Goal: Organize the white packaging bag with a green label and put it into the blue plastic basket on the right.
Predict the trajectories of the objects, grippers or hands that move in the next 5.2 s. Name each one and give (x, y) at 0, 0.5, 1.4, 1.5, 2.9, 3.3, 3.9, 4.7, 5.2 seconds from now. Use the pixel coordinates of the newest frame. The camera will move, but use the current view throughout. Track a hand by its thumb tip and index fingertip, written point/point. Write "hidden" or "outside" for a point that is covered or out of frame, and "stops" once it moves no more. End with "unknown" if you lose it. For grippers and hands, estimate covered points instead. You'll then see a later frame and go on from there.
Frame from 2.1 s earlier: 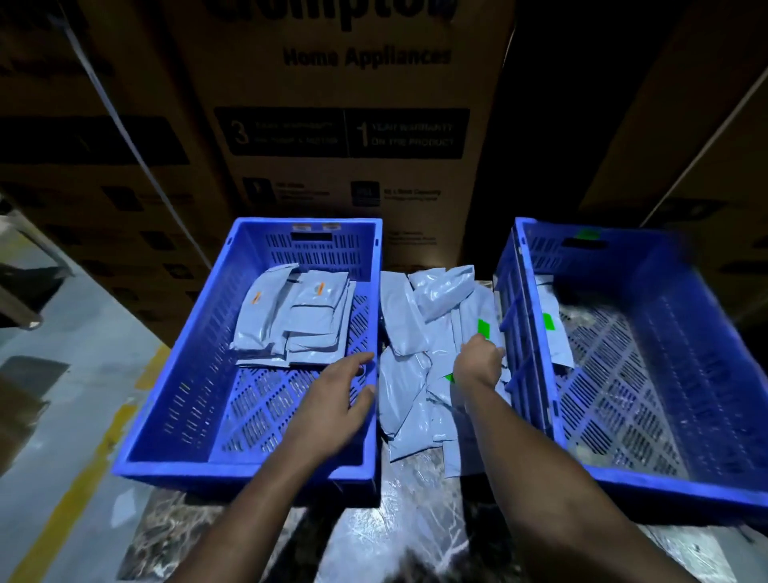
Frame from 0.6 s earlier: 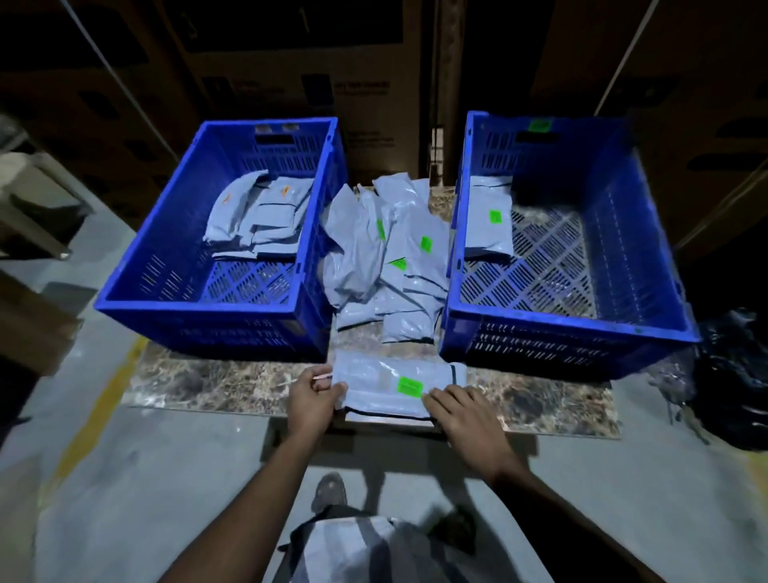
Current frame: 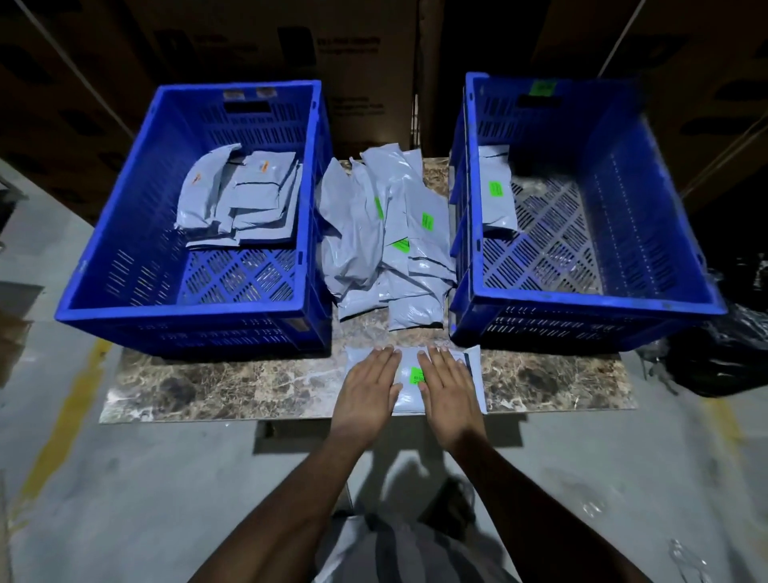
white packaging bag with green label: (413, 380) (413, 379) (411, 381) (412, 382) (401, 384) (394, 355) (584, 177) (500, 174) (494, 183)
left hand: (397, 383)/(394, 360) (395, 381)/(393, 348) (394, 389)/(381, 348) (396, 390)/(377, 349) (348, 393)/(337, 371) (369, 379)/(368, 368) (473, 213)/(469, 199) (482, 200)/(482, 184) (374, 238)/(383, 227)
right hand: (424, 383)/(424, 356) (423, 383)/(425, 350) (438, 384)/(451, 349) (452, 387)/(469, 354) (434, 386)/(426, 343) (418, 380)/(431, 363) (581, 209)/(606, 168) (503, 187)/(504, 176) (397, 180)/(394, 179)

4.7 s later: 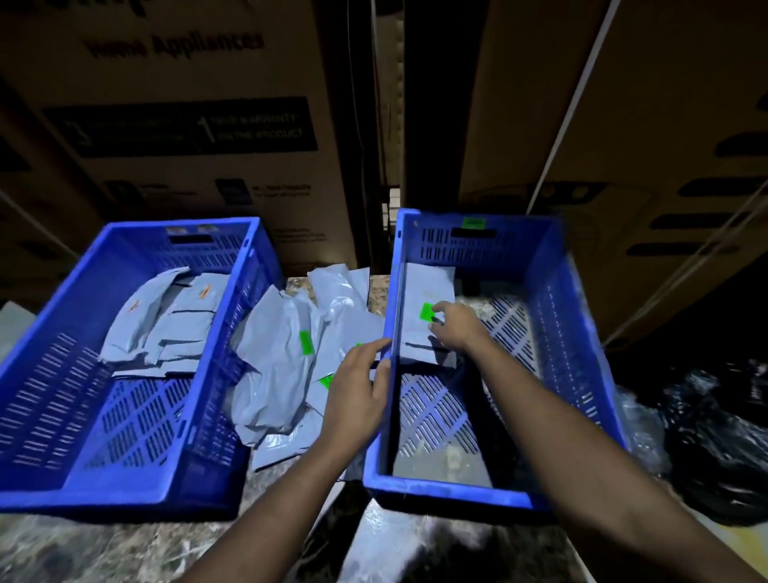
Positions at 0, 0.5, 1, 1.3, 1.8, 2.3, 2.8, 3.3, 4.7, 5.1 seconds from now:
white packaging bag with green label: (288, 363) (288, 363) (297, 358) (284, 469) (335, 554) (343, 560) (341, 560) (348, 545) (340, 547) (346, 545)
left hand: (385, 361)/(389, 340) (241, 426)/(258, 408) (139, 462)/(151, 451) (219, 540)/(227, 506) outside outside/(306, 531) outside/(304, 522) (279, 566)/(296, 526) (281, 571)/(291, 514) (288, 575)/(293, 512)
right hand: (432, 324)/(437, 309) (292, 343)/(293, 338) (291, 390)/(296, 368) (325, 540)/(312, 505) outside outside/(337, 538) outside/(339, 533) (325, 568)/(328, 524) outside/(366, 537) outside/(370, 536)

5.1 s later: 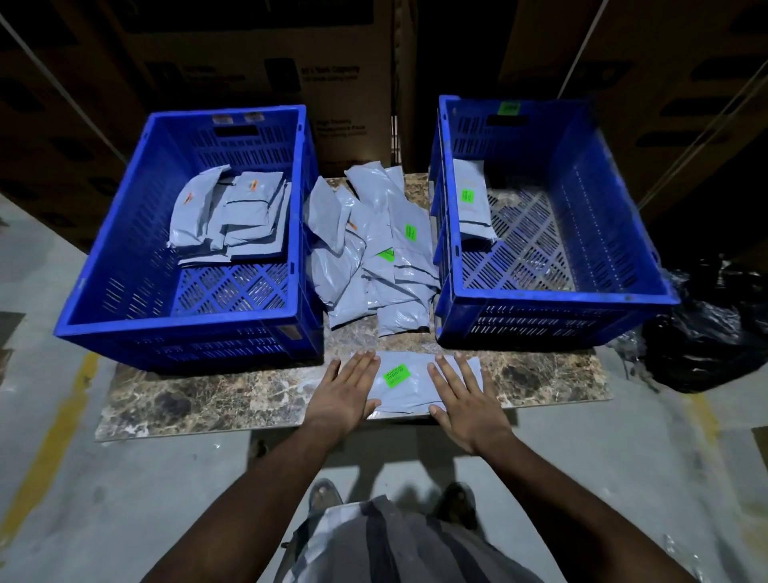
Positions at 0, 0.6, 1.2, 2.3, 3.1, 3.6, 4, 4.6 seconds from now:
white packaging bag with green label: (414, 381) (416, 392) (404, 335) (521, 220) (511, 199) (509, 198) (508, 202) (507, 207)
left hand: (376, 396)/(372, 354) (358, 390)/(335, 355) (394, 337)/(398, 328) (460, 208)/(455, 187) (456, 198)/(455, 166) (457, 199)/(454, 172) (410, 212)/(415, 198) (285, 269)/(297, 261)
right hand: (434, 408)/(437, 368) (433, 399)/(440, 373) (404, 358)/(412, 329) (532, 226)/(533, 219) (503, 225)/(506, 210) (507, 210)/(506, 199) (487, 166)/(483, 156) (392, 257)/(399, 257)

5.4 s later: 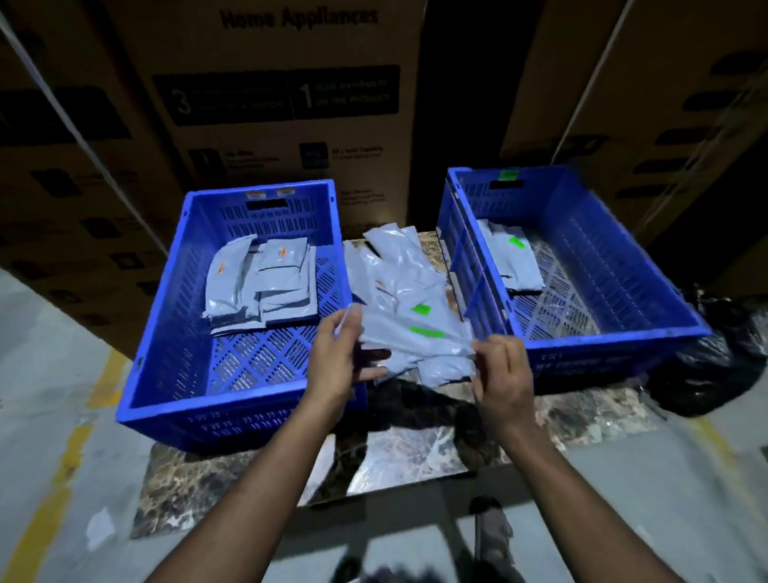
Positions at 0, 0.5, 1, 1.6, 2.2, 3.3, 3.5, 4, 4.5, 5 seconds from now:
white packaging bag with green label: (415, 334) (473, 450) (474, 450) (471, 441) (468, 440) (453, 414) (447, 403) (530, 287) (548, 245) (488, 247)
left hand: (362, 310)/(361, 316) (428, 459)/(419, 453) (449, 454)/(447, 419) (443, 450)/(428, 414) (432, 456)/(415, 416) (440, 388)/(428, 373) (429, 339)/(405, 319) (444, 258)/(446, 258) (505, 248)/(492, 230) (494, 255)/(491, 236)
right hand: (481, 354)/(479, 345) (530, 495)/(513, 476) (476, 462)/(472, 425) (521, 445)/(528, 415) (499, 455)/(498, 416) (483, 425)/(474, 409) (477, 409)/(473, 379) (545, 299)/(557, 250) (559, 244)/(555, 213) (504, 251)/(509, 236)

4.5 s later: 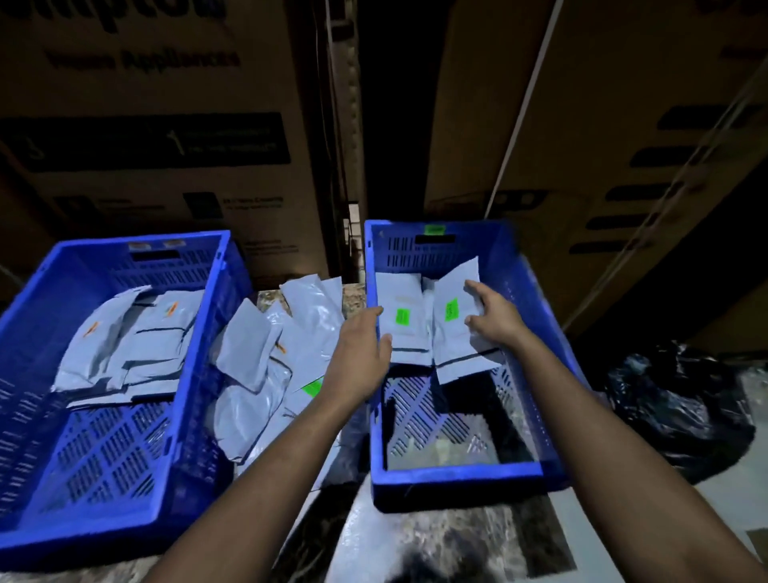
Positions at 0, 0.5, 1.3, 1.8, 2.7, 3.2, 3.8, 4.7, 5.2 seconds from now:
white packaging bag with green label: (460, 319) (404, 310) stops
white packaging bag with green label: (310, 393) (310, 393) (310, 393) (317, 393) (300, 512) (319, 560) (334, 568) (318, 575) (317, 571)
left hand: (386, 333)/(378, 308) (375, 340)/(376, 315) (227, 400)/(233, 367) (159, 466)/(171, 427) (258, 549)/(254, 561) outside outside/(294, 547) outside/(278, 555) outside/(297, 538)
right hand: (468, 320)/(469, 282) (418, 318)/(431, 298) (286, 362)/(285, 345) (302, 427)/(329, 380) outside/(348, 515) outside/(357, 567) outside/(339, 535) outside/(368, 541) outside/(332, 534)

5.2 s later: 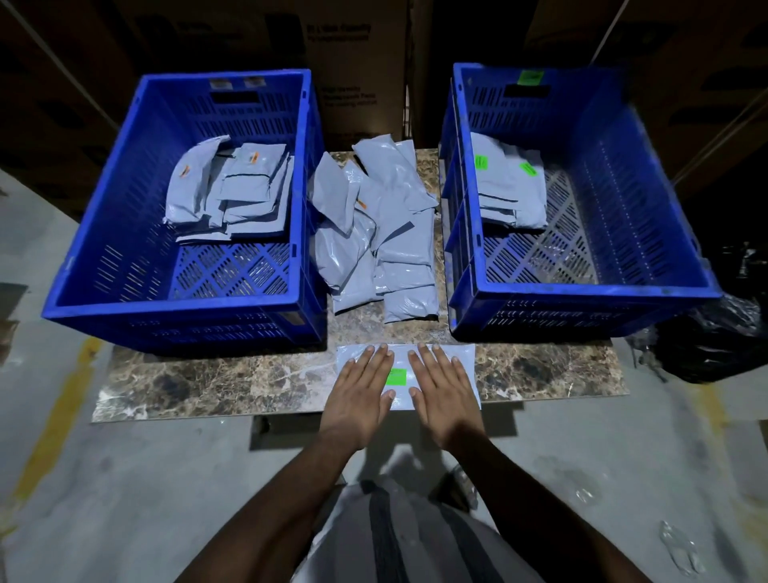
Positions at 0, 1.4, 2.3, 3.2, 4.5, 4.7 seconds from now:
white packaging bag with green label: (404, 376) (408, 350) (559, 154) (540, 173) (507, 161) (507, 161)
left hand: (390, 388)/(387, 352) (372, 316)/(353, 293) (457, 205)/(448, 174) (484, 174)/(480, 147) (332, 242)/(332, 210) (329, 252)/(327, 218)
right hand: (415, 387)/(417, 352) (432, 390)/(452, 368) (537, 209)/(586, 141) (530, 193)/(542, 168) (401, 276)/(402, 262) (389, 259)/(398, 255)

